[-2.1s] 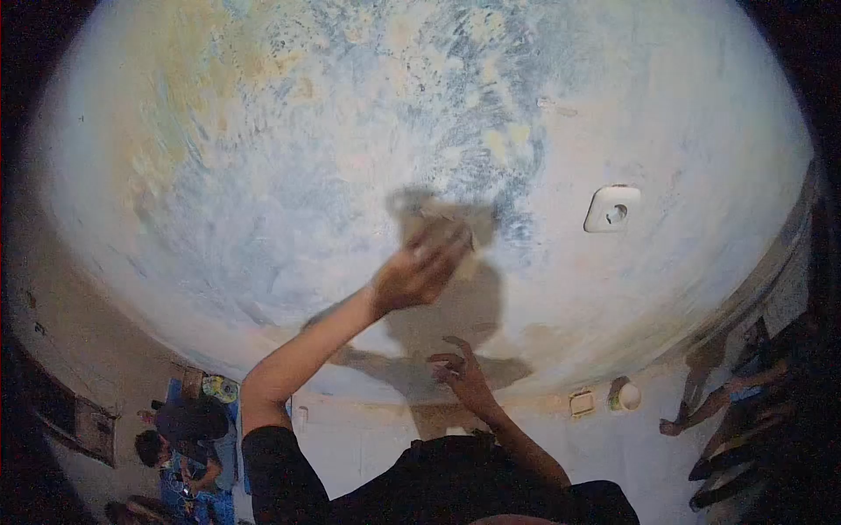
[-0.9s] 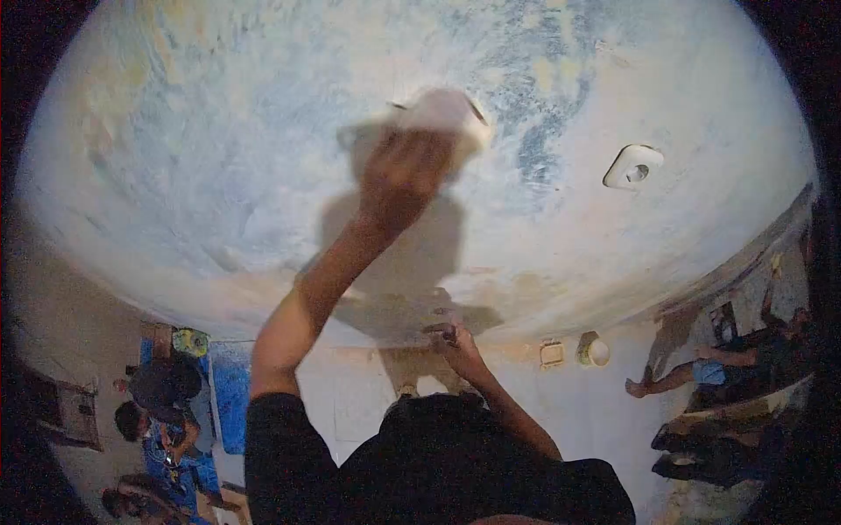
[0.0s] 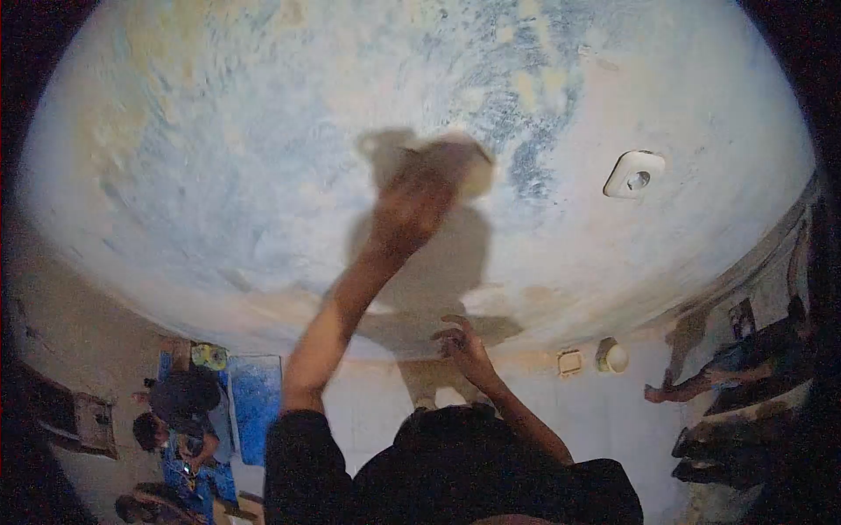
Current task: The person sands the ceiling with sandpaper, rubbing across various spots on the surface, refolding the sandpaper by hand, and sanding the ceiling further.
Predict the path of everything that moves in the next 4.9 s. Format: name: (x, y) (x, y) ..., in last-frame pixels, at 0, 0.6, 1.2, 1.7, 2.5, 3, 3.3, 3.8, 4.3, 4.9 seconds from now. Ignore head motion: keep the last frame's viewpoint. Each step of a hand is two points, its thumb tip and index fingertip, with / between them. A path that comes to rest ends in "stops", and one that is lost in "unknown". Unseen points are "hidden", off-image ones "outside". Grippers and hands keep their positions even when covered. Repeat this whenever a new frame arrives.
folded cream sandpaper: (460, 164) (472, 186) (467, 163) (457, 111) (459, 98) (471, 130) (473, 131) (473, 131) (495, 124) (527, 127)
left hand: (445, 193)/(457, 161) (441, 198)/(448, 168) (446, 188)/(468, 161) (444, 151)/(451, 127) (453, 165)/(461, 140) (462, 159)/(479, 123) (468, 171)/(481, 127) (463, 192)/(485, 165) (495, 164)/(511, 129) (525, 151)/(545, 116)
right hand: (445, 340)/(445, 318) (445, 349)/(446, 328) (437, 351)/(435, 334) (438, 353)/(433, 338) (446, 347)/(444, 329) (452, 349)/(449, 333) (451, 349)/(448, 335) (446, 353)/(444, 337) (439, 355)/(439, 337) (439, 352)/(434, 335)

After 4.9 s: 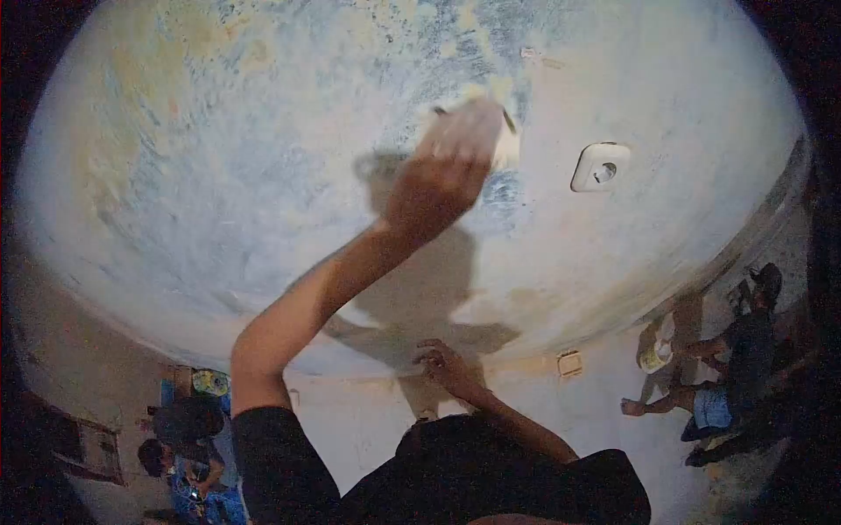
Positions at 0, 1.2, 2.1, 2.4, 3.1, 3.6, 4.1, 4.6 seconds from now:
folded cream sandpaper: (480, 134) (393, 172) (395, 177) (421, 202) (431, 218) (446, 223) (431, 235) (443, 213)
left hand: (480, 157)/(495, 121) (406, 205)/(406, 181) (391, 203)/(398, 171) (413, 225)/(430, 195) (419, 228)/(431, 202) (433, 240)/(447, 218) (424, 252)/(436, 225) (412, 222)/(428, 190)
right hand: (428, 360)/(423, 344) (432, 370)/(430, 355) (432, 374)/(432, 362) (430, 375)/(426, 362) (429, 364)/(426, 351) (424, 374)/(421, 361) stops

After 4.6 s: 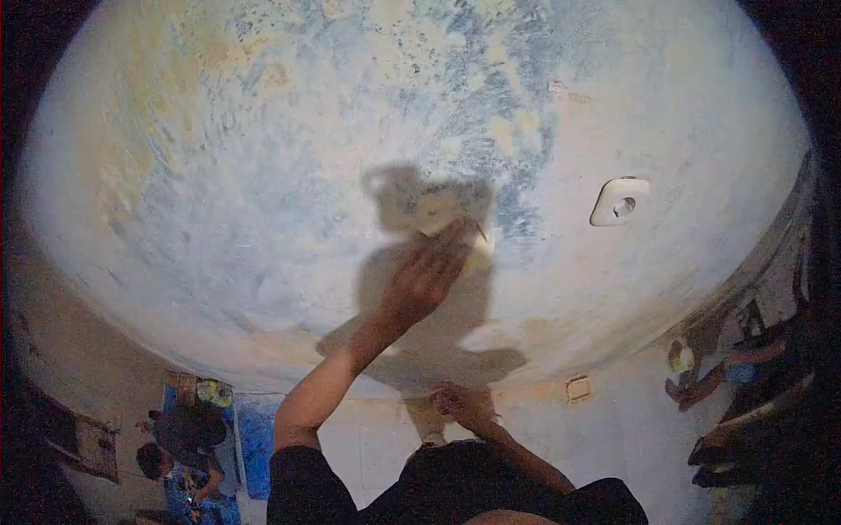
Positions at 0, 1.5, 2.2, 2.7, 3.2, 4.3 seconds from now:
folded cream sandpaper: (464, 245) (514, 338) (525, 242) (517, 245) (490, 269) (501, 262)
left hand: (432, 253)/(449, 222) (506, 344)/(509, 326) (449, 277)/(456, 258) (441, 259)/(456, 239) stops
right hand: (439, 401)/(435, 391) (553, 334)/(525, 311) (512, 255)/(511, 233) (518, 256)/(514, 227) (526, 268)/(513, 241) (511, 272)/(497, 249)

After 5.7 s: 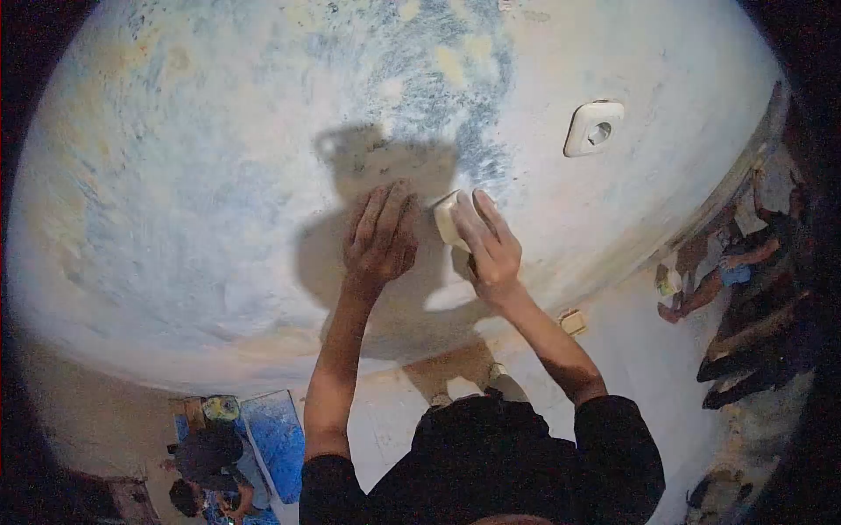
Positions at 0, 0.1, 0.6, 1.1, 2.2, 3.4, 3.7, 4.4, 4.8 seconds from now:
folded cream sandpaper: (459, 218) (494, 197) (506, 191) (473, 208) (505, 182) (462, 47) (438, 49) (325, 145) (353, 24)
right hand: (481, 227)/(471, 201) (491, 211)/(490, 183) (504, 207)/(513, 176) (488, 219)/(482, 197) (501, 201)/(502, 174) (479, 73)/(467, 28) (458, 75)/(440, 40) (368, 138)/(314, 140) (384, 106)/(340, 75)

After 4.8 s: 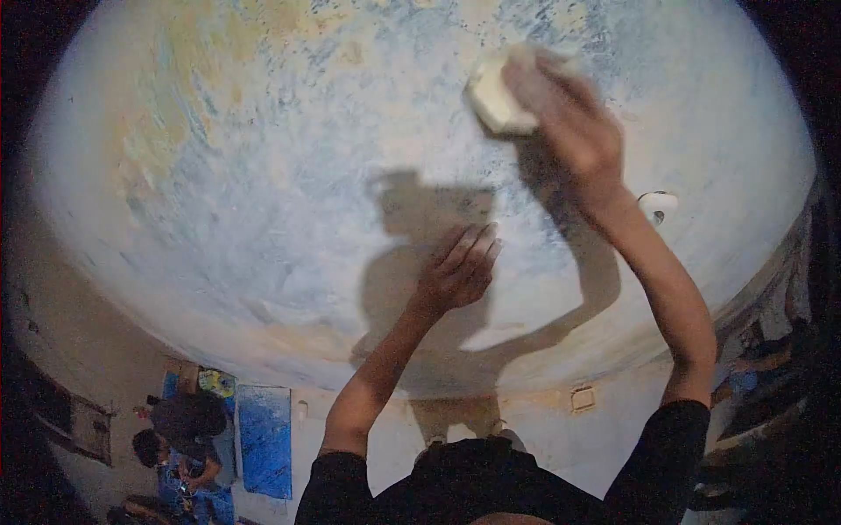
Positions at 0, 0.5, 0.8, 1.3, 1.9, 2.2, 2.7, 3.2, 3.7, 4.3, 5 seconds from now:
folded cream sandpaper: (507, 91) (583, 13) (594, 4) (549, 44) (530, 146) (537, 106) (536, 84) (527, 159) (517, 214) (509, 249) (511, 263)
left hand: (485, 265)/(494, 240) (483, 264)/(493, 242) (487, 271)/(496, 246) (483, 270)/(494, 247) (483, 266)/(492, 242) (485, 270)/(496, 244) (488, 282)/(498, 256) (468, 265)/(476, 240) (440, 249)/(442, 221) (442, 253)/(441, 223) (439, 246)/(440, 219)
right hand: (510, 164)/(490, 129) (588, 51)/(590, 7) (606, 36)/(603, 5) (589, 60)/(573, 39) (560, 158)/(544, 136) (578, 131)/(560, 104) (560, 95)/(559, 65) (591, 74)/(580, 33) (551, 210)/(539, 175) (544, 247)/(527, 229) (529, 275)/(516, 262)

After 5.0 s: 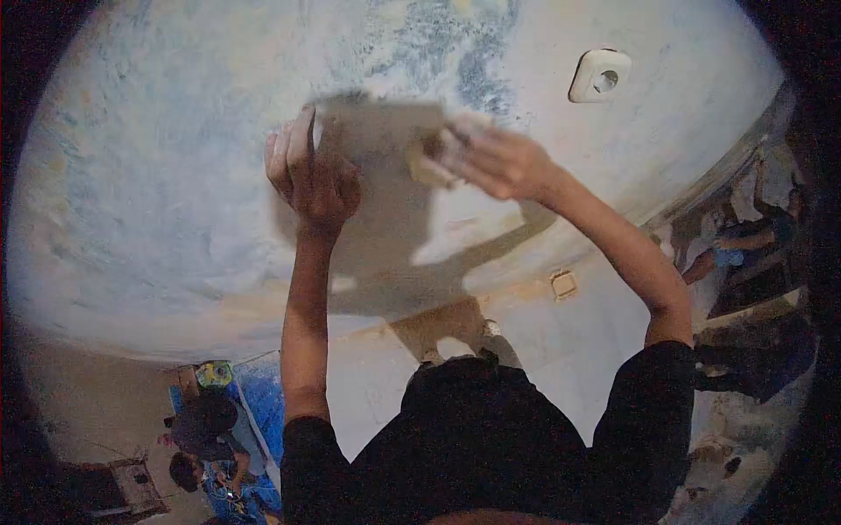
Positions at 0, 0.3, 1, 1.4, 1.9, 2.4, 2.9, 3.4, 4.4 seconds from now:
folded cream sandpaper: (442, 152) (446, 129) (426, 115) outside (411, 75) (381, 75) (352, 75) hidden hidden
right hand: (468, 162)/(447, 150) (477, 127)/(449, 108) (469, 118)/(447, 99) outside (440, 85)/(408, 58) outside (382, 74)/(350, 60) outside unknown

